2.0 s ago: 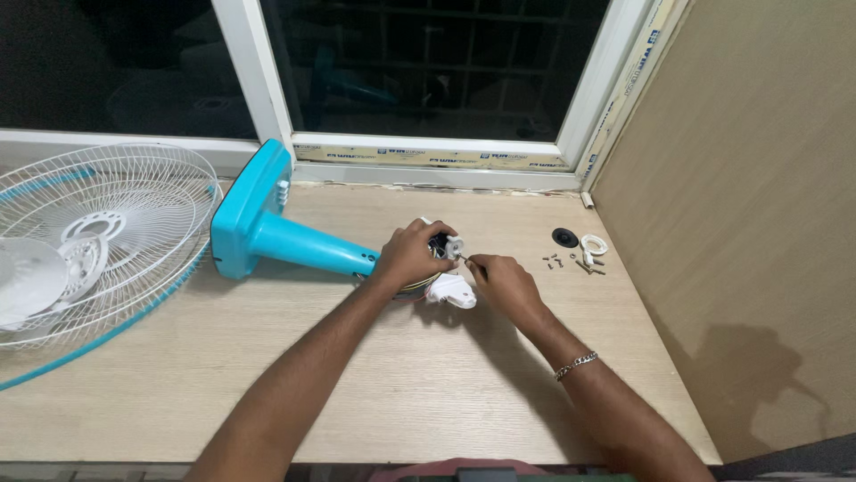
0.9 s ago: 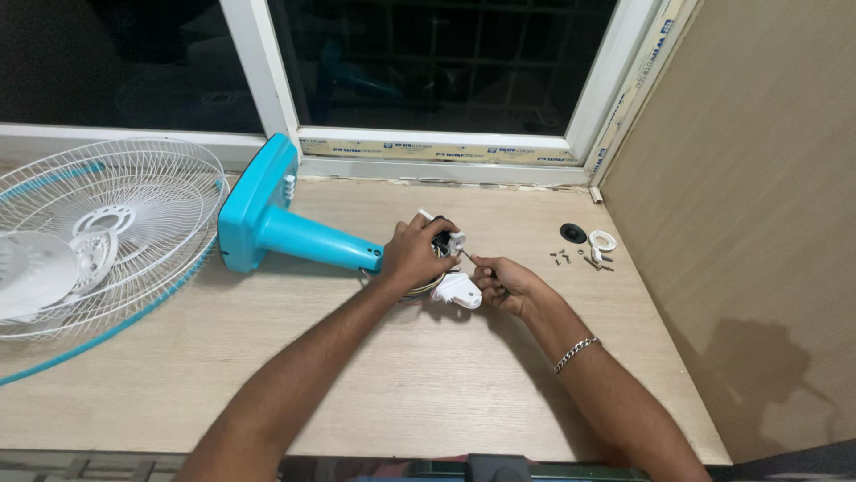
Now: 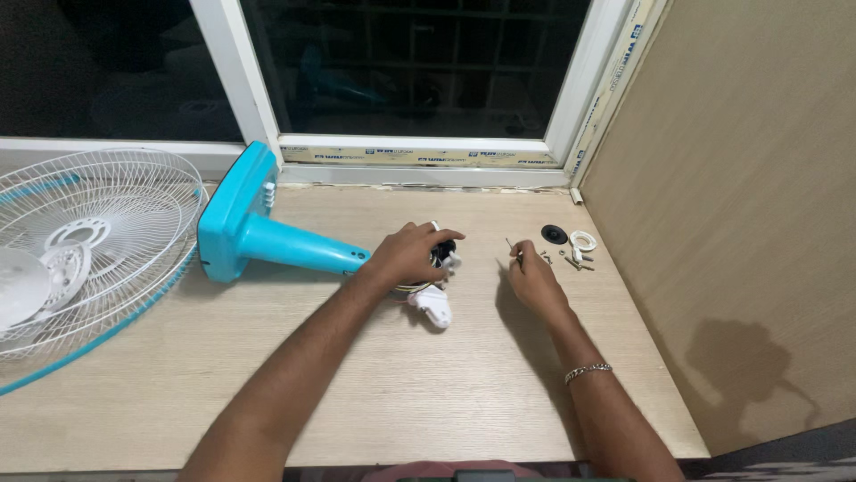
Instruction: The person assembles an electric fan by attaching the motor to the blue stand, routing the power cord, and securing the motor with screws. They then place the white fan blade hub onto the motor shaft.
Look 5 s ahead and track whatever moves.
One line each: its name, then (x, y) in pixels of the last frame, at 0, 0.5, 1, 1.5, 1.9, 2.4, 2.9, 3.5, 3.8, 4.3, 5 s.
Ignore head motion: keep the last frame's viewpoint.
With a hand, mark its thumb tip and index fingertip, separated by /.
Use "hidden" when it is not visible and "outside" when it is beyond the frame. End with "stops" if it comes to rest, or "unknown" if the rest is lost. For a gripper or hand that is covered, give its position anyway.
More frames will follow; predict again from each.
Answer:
grey metal fan motor: (431, 254) (430, 256) (420, 257) (418, 257) (424, 251) (428, 243) stops
white plastic neck bracket: (432, 305) (432, 305) (432, 305) (410, 307) (413, 298) (413, 278) (419, 283) (407, 273) (401, 264) (402, 267) (410, 280)
green-handled screwdriver: (518, 257) (518, 277) (527, 287) stops
left hand: (441, 284)/(459, 237) (449, 287)/(452, 223) (341, 262)/(330, 258) (438, 318)/(410, 300) (423, 302)/(396, 283) (439, 291)/(402, 262) (442, 308)/(415, 264) (427, 287)/(405, 253) (417, 273)/(398, 246) (420, 282)/(401, 247) (424, 303)/(407, 258)
right hand: (512, 261)/(516, 253) (513, 286)/(512, 278) (459, 267)/(476, 246) (421, 285)/(439, 227) (439, 257)/(448, 236) (441, 244)/(454, 230) (443, 246)/(456, 232) (435, 260)/(458, 224) (418, 298)/(440, 244) (419, 283)/(424, 269) (427, 271)/(428, 261)

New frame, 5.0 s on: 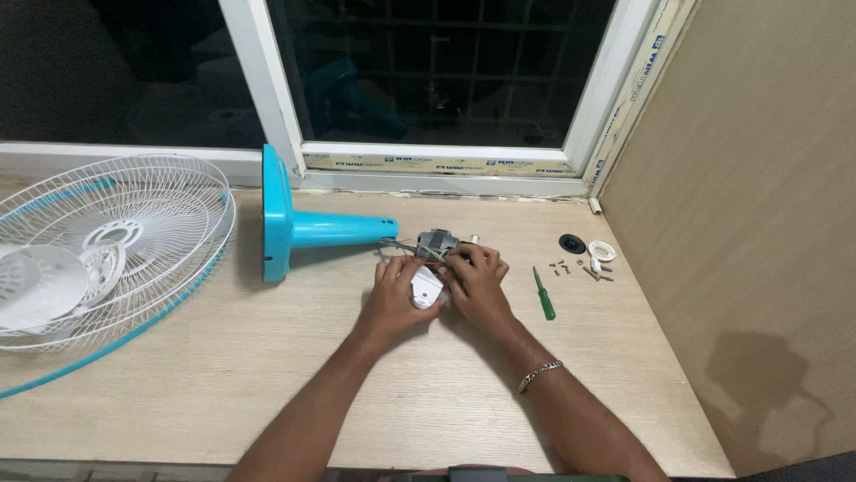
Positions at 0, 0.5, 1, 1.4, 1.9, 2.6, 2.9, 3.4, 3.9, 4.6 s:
blue fan stand: (308, 229) (308, 229) (308, 229) (308, 229) (308, 229) (309, 227) (304, 232) (291, 254) (288, 253) (285, 246)
grey metal fan motor: (441, 248) (443, 252) (446, 250) (443, 250) (447, 251) (458, 248) stops
left hand: (439, 309)/(422, 263) (436, 303)/(419, 254) (432, 309)/(421, 265) (436, 315)/(429, 274) (429, 324)/(420, 266) (336, 223)/(335, 229) (337, 220)/(338, 222) (326, 240)/(330, 243) (324, 247)/(334, 245) (310, 244)/(335, 240)
right hand: (442, 277)/(443, 267) (468, 250)/(460, 242) (449, 285)/(478, 250) (443, 278)/(469, 239) (448, 269)/(474, 246) (456, 267)/(477, 244) (461, 262)/(488, 244) (449, 282)/(466, 246) (409, 291)/(421, 276) (441, 296)/(427, 282)

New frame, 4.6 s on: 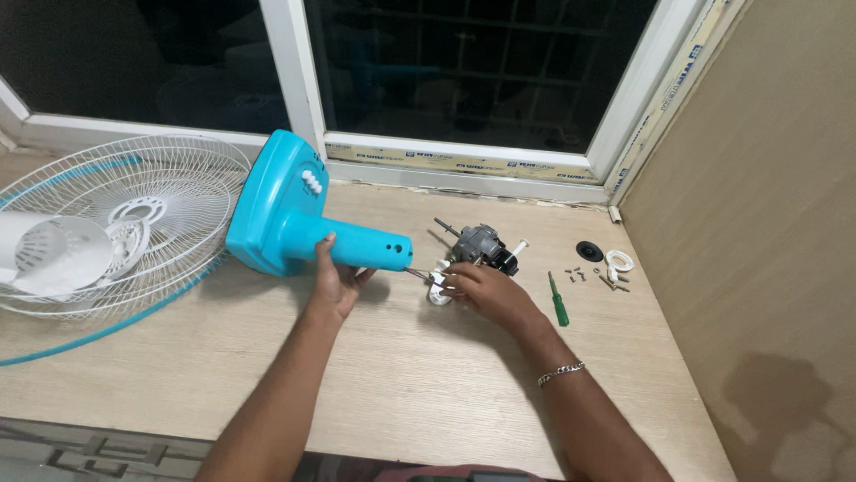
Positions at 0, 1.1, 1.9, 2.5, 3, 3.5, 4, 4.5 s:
blue fan stand: (304, 236) (327, 241) (353, 248) (347, 246) (335, 248) (342, 241) stops
grey metal fan motor: (481, 248) (481, 248) (475, 246) (483, 242) (491, 242) (500, 244) stops
white plastic neck bracket: (440, 284) (440, 285) (443, 270) (443, 270) (452, 251) (462, 245) (458, 249) (465, 248)
left hand: (327, 235)/(352, 233) (360, 248)/(369, 249) (385, 264)/(388, 264) (380, 262)/(378, 257) (365, 256)/(360, 245) (377, 250)/(368, 232) (375, 244)/(380, 239) (388, 245)/(389, 239)
right hand: (455, 295)/(442, 280) (451, 282)/(445, 280) (461, 271)/(481, 224) (468, 260)/(486, 219) (476, 255)/(499, 221) (483, 250)/(509, 223) (478, 254)/(504, 223) (486, 252)/(514, 224)

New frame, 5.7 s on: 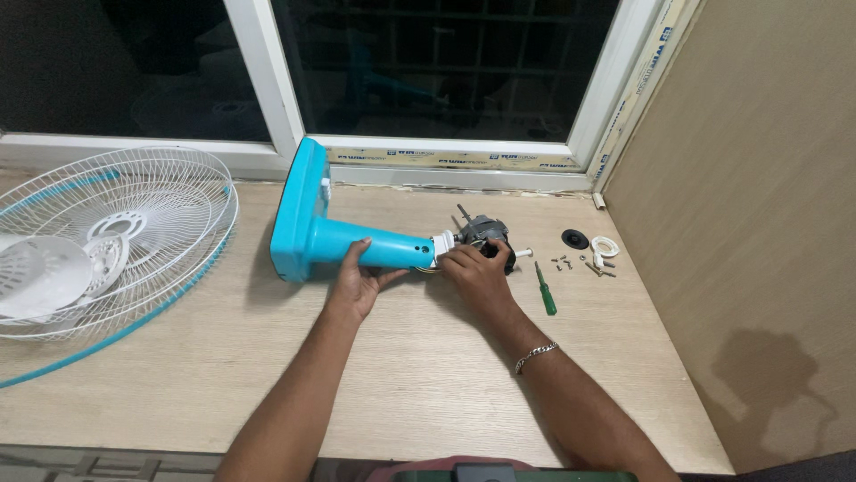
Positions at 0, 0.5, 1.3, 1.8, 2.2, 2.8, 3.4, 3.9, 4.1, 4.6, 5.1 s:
blue fan stand: (330, 241) (329, 240) (331, 241) (342, 251) (350, 255) (345, 236) (335, 238) stops
grey metal fan motor: (487, 237) (485, 234) (485, 234) (485, 234) (480, 234) (482, 239) (480, 245) (480, 249) (480, 251) (485, 257) (482, 259)
left hand: (367, 239)/(375, 241) (364, 234)/(374, 241) (365, 236)/(375, 239) (378, 246)/(386, 250) (389, 253)/(394, 256) (381, 239)/(385, 241) (367, 243)/(386, 238) (396, 239)/(416, 247) (411, 243)/(420, 248) (412, 249)/(405, 233) (410, 246)/(405, 236)
right hand: (448, 270)/(440, 263) (445, 278)/(439, 274) (435, 292)/(439, 274) (436, 286)/(439, 278) (473, 233)/(480, 201) (457, 256)/(484, 213) (461, 256)/(496, 224) (466, 262)/(506, 236) (474, 260)/(506, 236) (471, 303)/(507, 241) (482, 310)/(501, 241)

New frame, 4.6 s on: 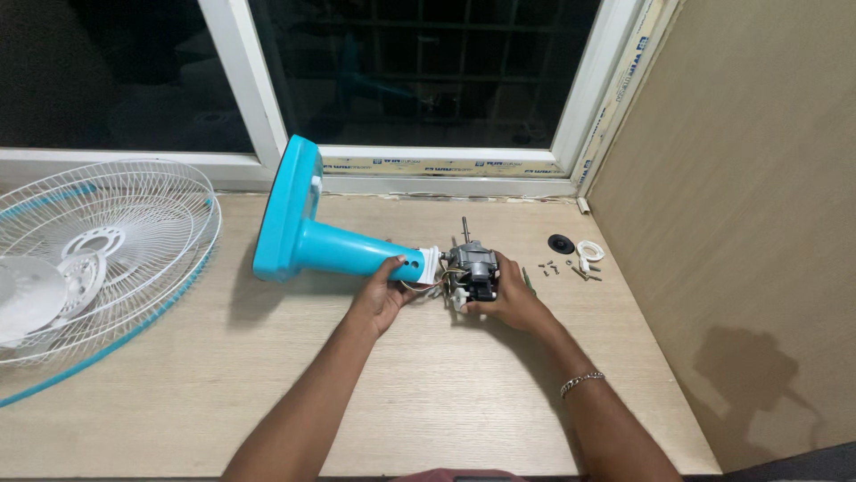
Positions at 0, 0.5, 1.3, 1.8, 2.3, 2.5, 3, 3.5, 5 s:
white plastic neck bracket: (429, 265) (427, 265) (426, 264) (430, 266) (430, 266) (430, 266) (430, 269) (428, 273) (418, 281)
left hand: (401, 259)/(393, 243) (398, 257)/(393, 246) (398, 255)/(391, 242) (398, 254)/(392, 239) (401, 257)/(400, 244) (400, 259)/(393, 242) (395, 270)/(393, 244) (388, 264)/(391, 249) (389, 269)/(394, 267)
right hand: (461, 312)/(495, 249) (472, 319)/(489, 249) (469, 317)/(490, 248) (488, 280)/(494, 246) (468, 223)/(466, 213) (454, 221)/(454, 215) (447, 236)/(448, 252) (445, 234)/(448, 255) (422, 269)/(422, 262)

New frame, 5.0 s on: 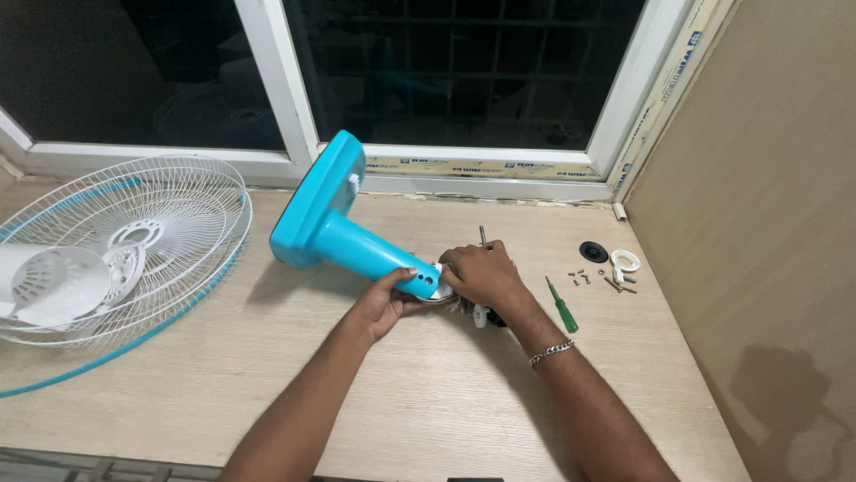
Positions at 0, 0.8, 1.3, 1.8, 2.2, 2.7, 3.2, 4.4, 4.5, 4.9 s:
blue fan stand: (340, 240) (317, 246) (326, 251) (334, 255) (326, 255) (320, 258) (305, 266) (306, 265) (307, 264) (298, 267)
left hand: (413, 269)/(417, 267) (388, 267)/(389, 247) (406, 273)/(403, 249) (417, 279)/(411, 252) (408, 281)/(403, 251) (405, 281)/(397, 249) (396, 273)/(384, 242) stops
right hand: (446, 271)/(446, 263) (456, 262)/(458, 259) (457, 261)/(458, 259) (459, 260)/(459, 256) (458, 259)/(448, 254) (459, 261)/(442, 252) (439, 260)/(433, 249) (422, 263)/(417, 257) stops

